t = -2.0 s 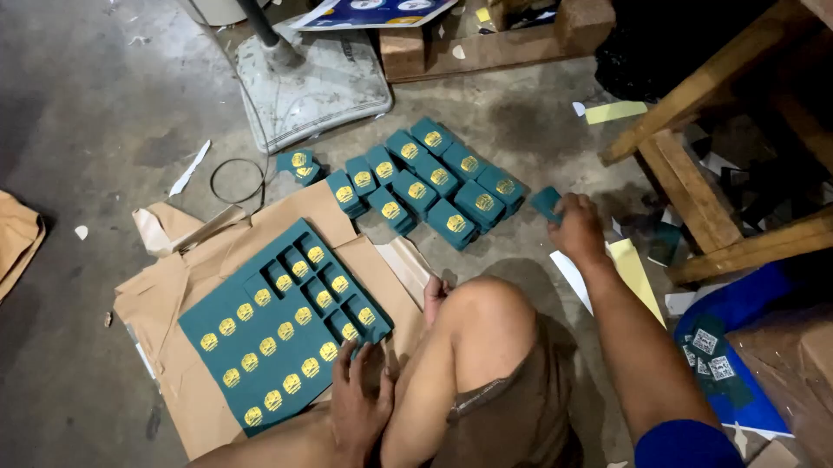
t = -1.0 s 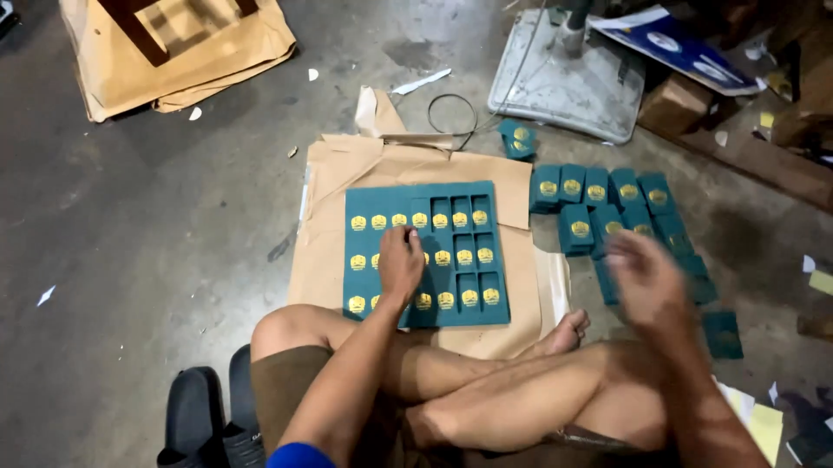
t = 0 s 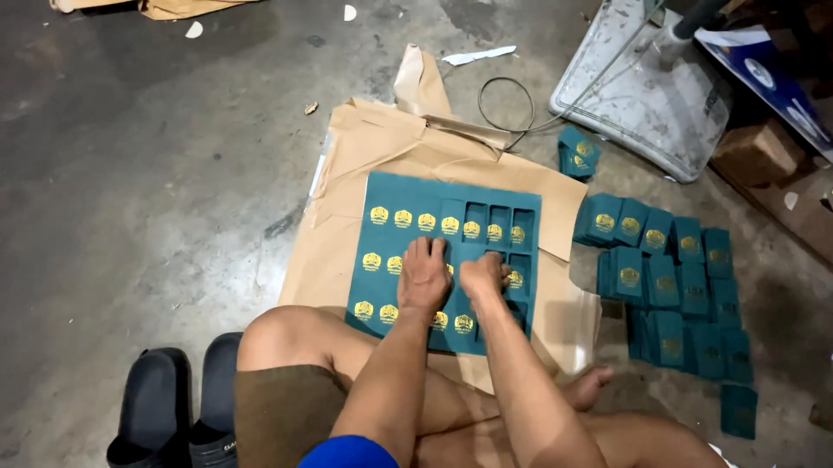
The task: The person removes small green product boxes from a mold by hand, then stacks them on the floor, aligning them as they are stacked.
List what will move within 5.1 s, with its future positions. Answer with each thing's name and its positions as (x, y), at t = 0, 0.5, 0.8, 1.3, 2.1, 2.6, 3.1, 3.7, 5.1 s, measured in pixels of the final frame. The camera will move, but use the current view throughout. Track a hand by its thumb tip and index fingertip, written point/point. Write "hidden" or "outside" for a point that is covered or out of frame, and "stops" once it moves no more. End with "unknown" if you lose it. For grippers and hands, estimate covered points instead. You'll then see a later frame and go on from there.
stack of green cards with gold logo: (454, 266) (454, 266) (454, 266) (460, 269) (466, 266) (471, 269) (466, 264) (465, 266) (493, 365)
left hand: (442, 261)/(442, 242) (441, 263)/(450, 238) (451, 257)/(459, 235) (451, 255)/(461, 233) (478, 260)/(455, 256) (486, 264)/(458, 254) (474, 262)/(463, 255) (464, 243)/(460, 241) (479, 319)/(482, 334)
right hand: (473, 270)/(492, 259) (480, 242)/(470, 252) (482, 240)/(470, 252) (479, 238)/(465, 244) (484, 240)/(472, 247) (486, 245)/(474, 253) (482, 243)/(469, 250) (483, 258)/(485, 258) (508, 378)/(510, 359)

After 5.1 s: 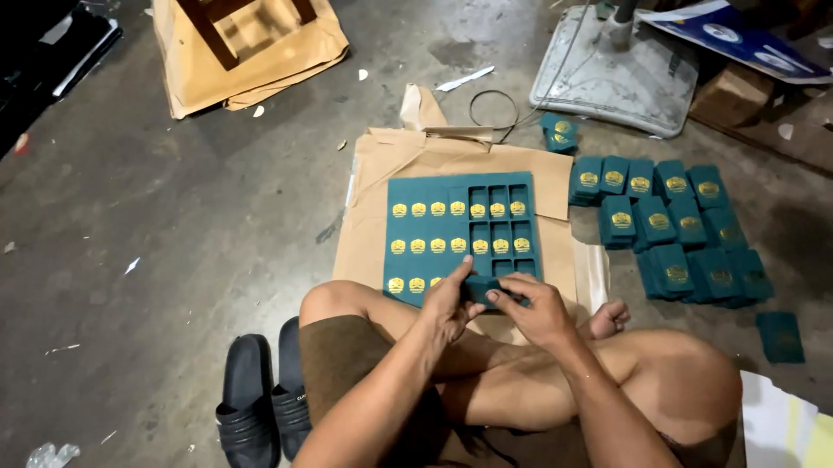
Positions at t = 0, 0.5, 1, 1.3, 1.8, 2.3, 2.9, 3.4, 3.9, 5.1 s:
stack of green cards with gold logo: (482, 290) (487, 297) (484, 308) (483, 302) (488, 306) (482, 295) (480, 298) (487, 303) (490, 311) (482, 307)
left hand: (466, 257)/(475, 274) (468, 276)/(493, 294) (473, 280)/(510, 310) (465, 270)/(484, 287) (480, 293)/(481, 280) (461, 268)/(470, 283) (459, 272)/(462, 288) (467, 278)/(478, 289) (472, 281)/(486, 294) (474, 280)/(475, 286)
right hand: (492, 295)/(496, 284) (511, 292)/(502, 296) (522, 297)/(511, 297) (505, 301)/(498, 296) (503, 297)/(486, 292) (486, 301)/(488, 275) (506, 298)/(497, 285) (520, 296)/(510, 289) (528, 298)/(513, 292) (514, 304)/(497, 301)

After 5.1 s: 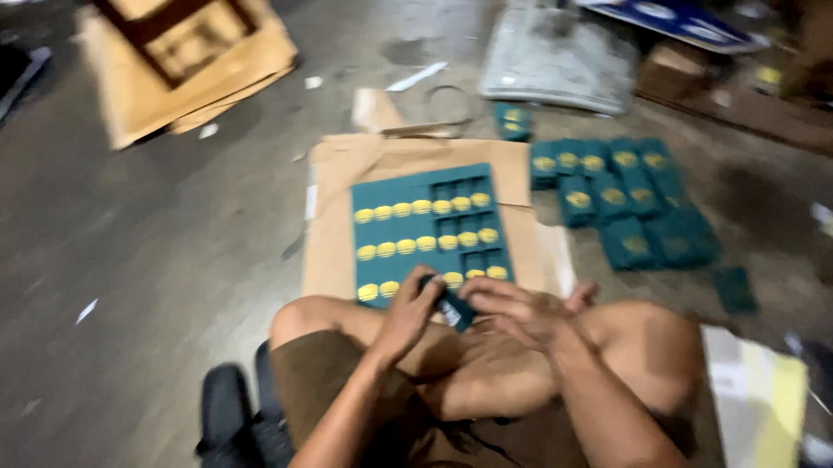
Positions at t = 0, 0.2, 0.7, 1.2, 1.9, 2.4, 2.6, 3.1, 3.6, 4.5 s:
stack of green cards with gold logo: (449, 306) (446, 305) (576, 268) (747, 289) (734, 287) (729, 280) (733, 281) (719, 280) stops
left hand: (437, 280)/(440, 285) (451, 292)/(450, 292) (467, 295)/(469, 261) (449, 306)/(451, 283) (452, 311)/(454, 294) (440, 311)/(442, 296) (441, 304)/(439, 290) (447, 303)/(412, 232) (445, 296)/(416, 234) (447, 302)/(413, 235)
right hand: (478, 298)/(462, 297) (465, 320)/(463, 309) (574, 302)/(581, 281) (739, 306)/(769, 304) (714, 294)/(766, 281) (713, 294)/(740, 287) (709, 293)/(757, 282) (519, 247)/(519, 230) (454, 290)/(476, 273) (453, 283)/(471, 273)

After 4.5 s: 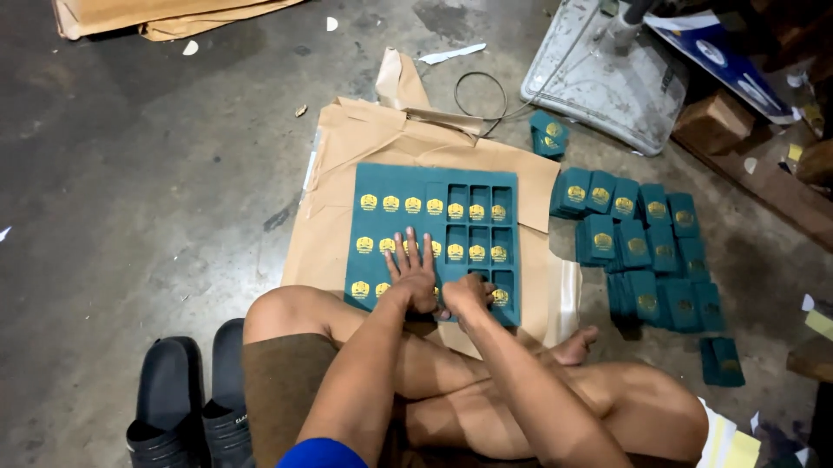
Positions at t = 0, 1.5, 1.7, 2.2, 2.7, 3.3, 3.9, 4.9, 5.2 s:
stack of green cards with gold logo: (452, 281) (456, 293) (451, 293) (457, 298) (457, 301) (455, 295) (439, 285) (454, 327) (461, 326)
left hand: (447, 317)/(423, 235) (451, 322)/(424, 237) (444, 324)/(419, 237) (450, 328)/(426, 242) (445, 312)/(427, 245) (456, 286)/(443, 288) (431, 271)/(426, 278) (443, 298)/(448, 296) (450, 296)/(458, 304)
right hand: (452, 292)/(471, 283) (465, 269)/(458, 277) (461, 265)/(453, 270) (466, 266)/(462, 268) (472, 270)/(459, 275) (473, 261)/(460, 271) (477, 266)/(461, 263) (459, 340)/(463, 316) (477, 328)/(477, 320)

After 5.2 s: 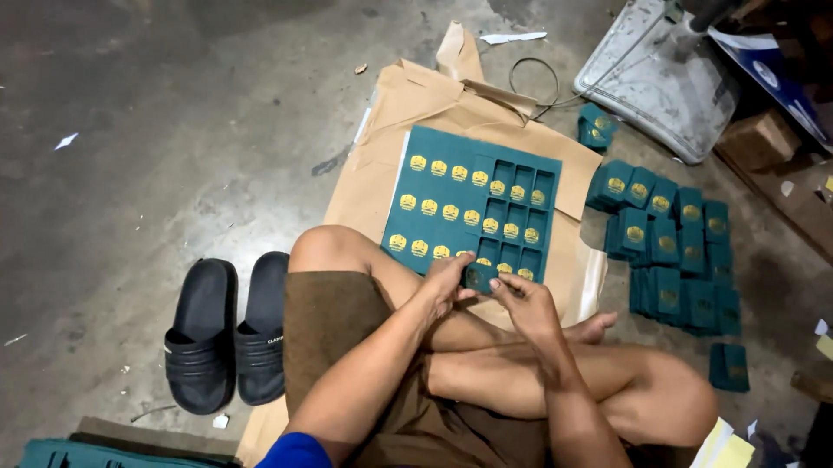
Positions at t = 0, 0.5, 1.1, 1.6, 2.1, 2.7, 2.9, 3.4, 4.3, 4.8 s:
left hand: (471, 252)/(477, 263) (472, 257)/(480, 283) (475, 263)/(485, 281) (475, 263)/(488, 272) (470, 262)/(480, 270) (464, 244)/(476, 248) (466, 248)/(474, 262) (463, 246)/(467, 263) (464, 254)/(479, 260) (465, 258)/(478, 267)
right hand: (494, 284)/(494, 279) (509, 282)/(503, 282) (513, 287)/(505, 287) (516, 285)/(504, 287) (521, 275)/(504, 281) (497, 276)/(504, 258) (477, 285)/(484, 260) (487, 279)/(487, 270) (509, 276)/(500, 279) (511, 280)/(502, 279)

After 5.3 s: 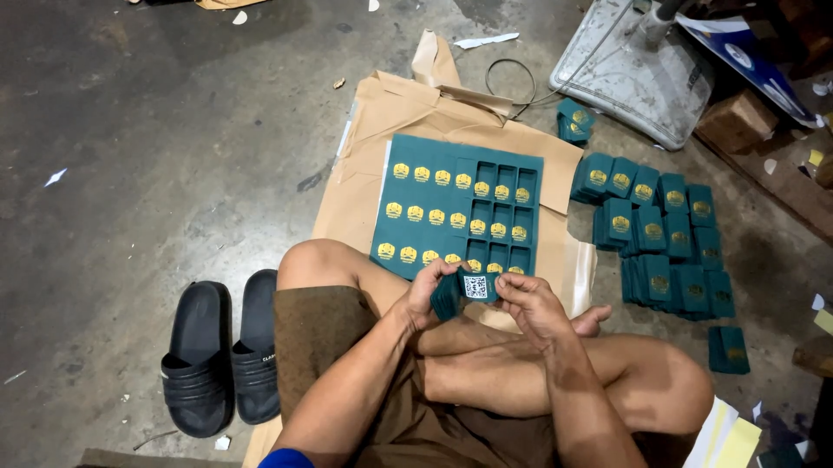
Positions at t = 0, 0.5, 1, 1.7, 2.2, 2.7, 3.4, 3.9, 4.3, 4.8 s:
right hand: (502, 280)/(491, 281) (502, 279)/(489, 282) (502, 278)/(488, 281) (500, 278)/(488, 281) (502, 279)/(496, 279) (506, 278)/(499, 281) (485, 296)/(482, 274) (501, 285)/(494, 279) (506, 283)/(497, 283) (508, 283)/(497, 283)

